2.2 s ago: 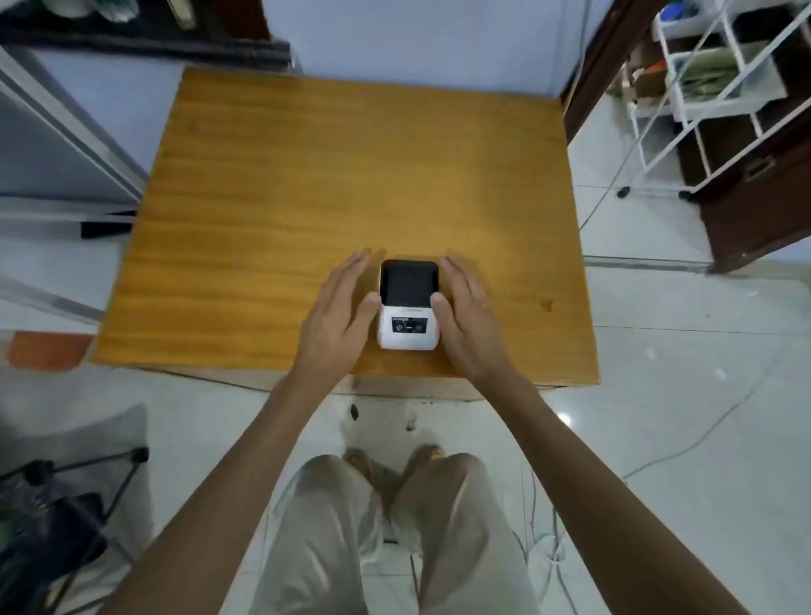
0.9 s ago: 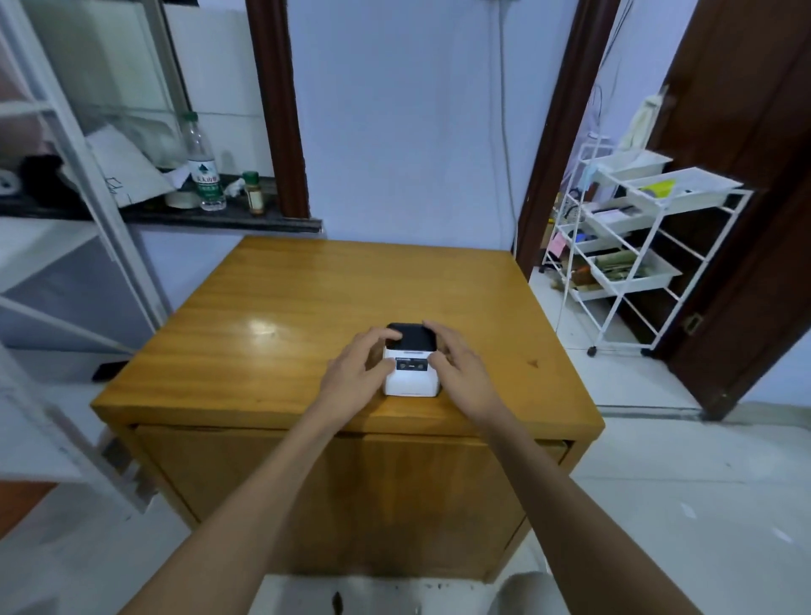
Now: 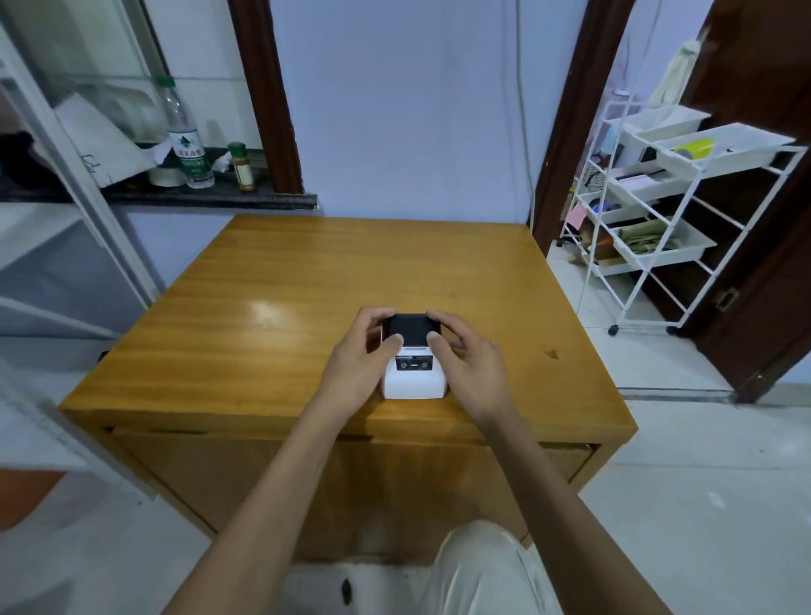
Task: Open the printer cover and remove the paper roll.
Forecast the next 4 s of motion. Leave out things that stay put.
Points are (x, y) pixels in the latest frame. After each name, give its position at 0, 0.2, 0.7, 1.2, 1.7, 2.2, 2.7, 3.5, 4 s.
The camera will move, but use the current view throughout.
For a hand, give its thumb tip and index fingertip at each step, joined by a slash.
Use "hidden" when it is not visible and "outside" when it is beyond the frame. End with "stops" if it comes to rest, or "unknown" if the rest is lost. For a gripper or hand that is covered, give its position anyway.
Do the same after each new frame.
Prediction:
left hand: (397, 333)/(396, 313) (403, 337)/(397, 312) (400, 339)/(398, 312) (390, 337)/(407, 310) (391, 339)/(408, 311) (392, 341)/(409, 313) (390, 341)/(409, 314) (397, 340)/(384, 295) (397, 340)/(378, 308)
right hand: (434, 332)/(431, 312) (439, 336)/(432, 313) (450, 348)/(436, 312) (454, 351)/(431, 317) (458, 357)/(428, 317) (455, 359)/(430, 315) (454, 360)/(431, 316) (431, 345)/(428, 314) (434, 338)/(432, 310)

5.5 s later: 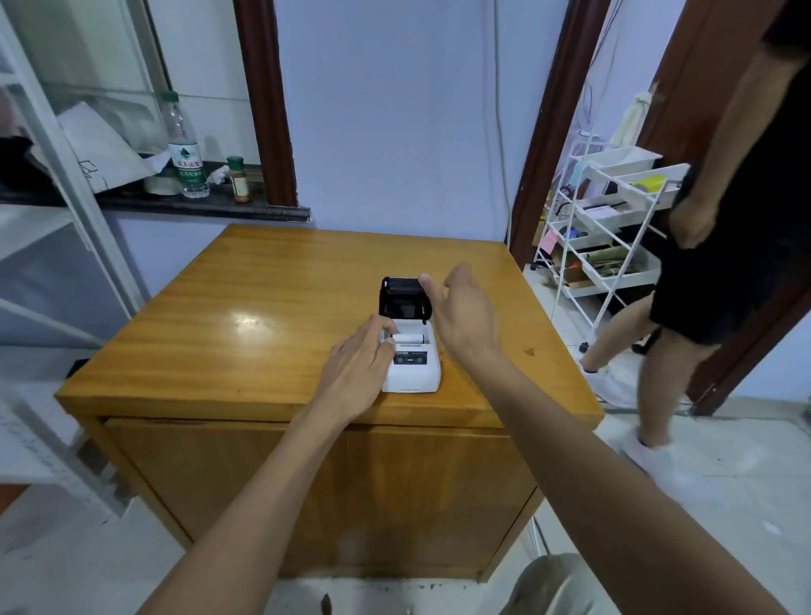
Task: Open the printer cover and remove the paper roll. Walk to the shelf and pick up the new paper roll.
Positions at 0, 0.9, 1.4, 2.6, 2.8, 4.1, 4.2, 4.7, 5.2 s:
thin white paper roll: (408, 337) (403, 337) (405, 336) (479, 343) (481, 343) (500, 244) (500, 244) hidden hidden
left hand: (387, 334)/(393, 334) (387, 334)/(389, 336) (387, 337)/(396, 335) (390, 338)/(406, 329) (395, 335)/(380, 317) (395, 86)/(370, 119) (383, 99)/(360, 128) (177, 164)/(160, 201) unknown
right hand: (426, 272)/(446, 292) (408, 334)/(403, 327) (412, 336)/(411, 335) (470, 348)/(472, 348) (472, 349)/(476, 341) (503, 105)/(504, 133) (494, 111)/(494, 139) (293, 159)/(314, 185) outside

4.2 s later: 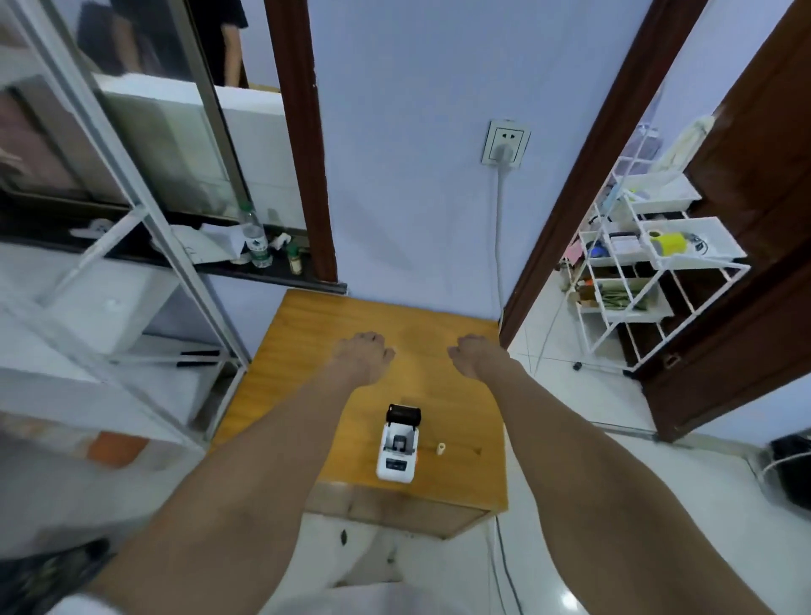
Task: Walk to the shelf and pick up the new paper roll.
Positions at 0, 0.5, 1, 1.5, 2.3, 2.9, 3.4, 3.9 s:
left hand: (385, 349)/(373, 342) (273, 407)/(261, 405) outside outside unknown
right hand: (457, 348)/(463, 344) (331, 377)/(343, 368) (37, 564)/(57, 547) outside unknown

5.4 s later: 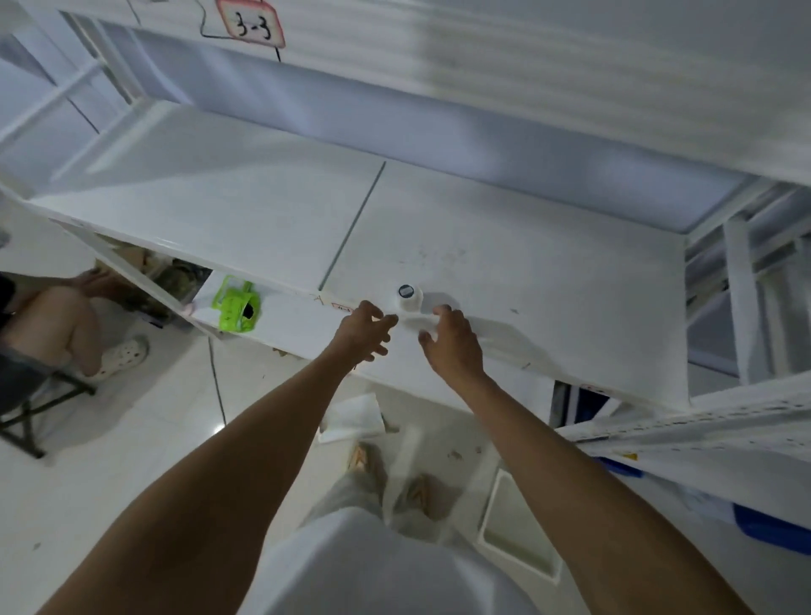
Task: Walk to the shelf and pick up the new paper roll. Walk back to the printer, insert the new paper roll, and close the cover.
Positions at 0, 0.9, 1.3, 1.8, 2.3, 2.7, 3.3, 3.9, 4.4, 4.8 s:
thick white paper roll: (408, 298) (407, 289) (408, 279) (378, 258) (314, 252) (222, 305) outside outside outside outside
left hand: (395, 315)/(382, 320) (401, 274)/(396, 291) (403, 271)/(399, 292) (369, 246)/(373, 261) (301, 250)/(309, 259) (214, 314)/(220, 313) outside outside outside outside
right hand: (421, 335)/(435, 316) (390, 286)/(411, 287) (393, 281)/(406, 276) (367, 264)/(382, 255) (311, 261)/(318, 248) (222, 314)/(223, 301) outside outside outside outside

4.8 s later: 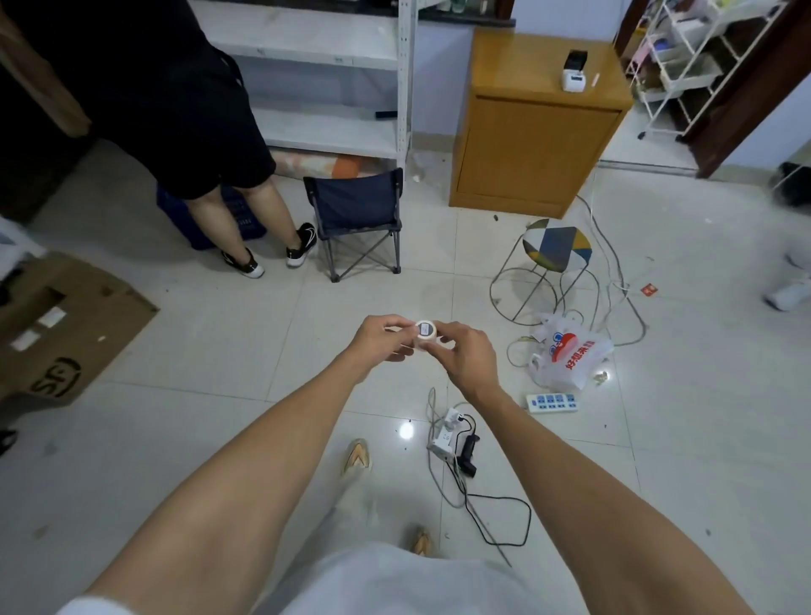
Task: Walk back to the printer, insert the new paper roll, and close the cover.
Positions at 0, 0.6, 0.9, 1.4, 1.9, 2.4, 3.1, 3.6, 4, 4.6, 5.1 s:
thick white paper roll: (424, 331) (417, 243) (438, 209) (455, 171) (472, 123) (514, 95) (558, 60) (571, 33) (587, 31) (589, 48) (583, 62)
left hand: (420, 329)/(416, 330) (412, 244)/(412, 248) (433, 208)/(432, 214) (450, 170)/(450, 178) (468, 123)/(467, 134) (512, 93)/(509, 99) (556, 56)/(552, 64) (569, 34)/(565, 32) (586, 28)/(580, 33) (587, 50)/(587, 50) (572, 65)/(564, 69)
right hand: (419, 335)/(423, 325) (410, 237)/(418, 236) (433, 202)/(438, 205) (454, 161)/(456, 165) (471, 113)/(472, 119) (514, 92)/(512, 94) (559, 59)/(559, 64) (570, 31)/(572, 42) (586, 30)/(584, 38) (588, 48)/(591, 50) (584, 64)/(587, 61)

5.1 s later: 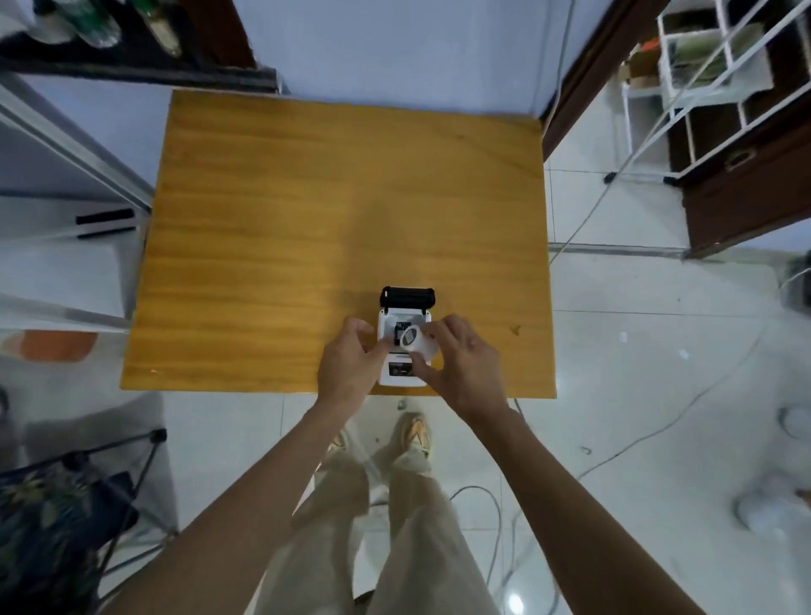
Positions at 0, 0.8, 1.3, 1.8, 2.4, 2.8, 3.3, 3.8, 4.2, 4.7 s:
black printer cover: (407, 298) (407, 298) (407, 298) (407, 298) (407, 298) (407, 298) (407, 298) (407, 298) (411, 311) (412, 330)
thick white paper roll: (416, 340) (404, 330) (405, 333) (405, 338) (405, 332) (403, 348) (402, 358) (404, 364) stops
left hand: (389, 335)/(373, 334) (402, 338)/(391, 319) (383, 330)/(388, 318) (372, 327)/(379, 310) (372, 328)/(377, 305) (371, 329)/(376, 312) (370, 329)/(377, 315) (373, 336)/(378, 297) (371, 339)/(391, 310) (390, 345)/(400, 332)
right hand: (417, 353)/(429, 332) (402, 342)/(408, 319) (408, 340)/(404, 329) (404, 343)/(402, 335) (408, 338)/(409, 326) (406, 342)/(410, 350) (413, 370)/(411, 363) (424, 385)/(411, 366) (429, 384)/(415, 374) (424, 390)/(415, 379)

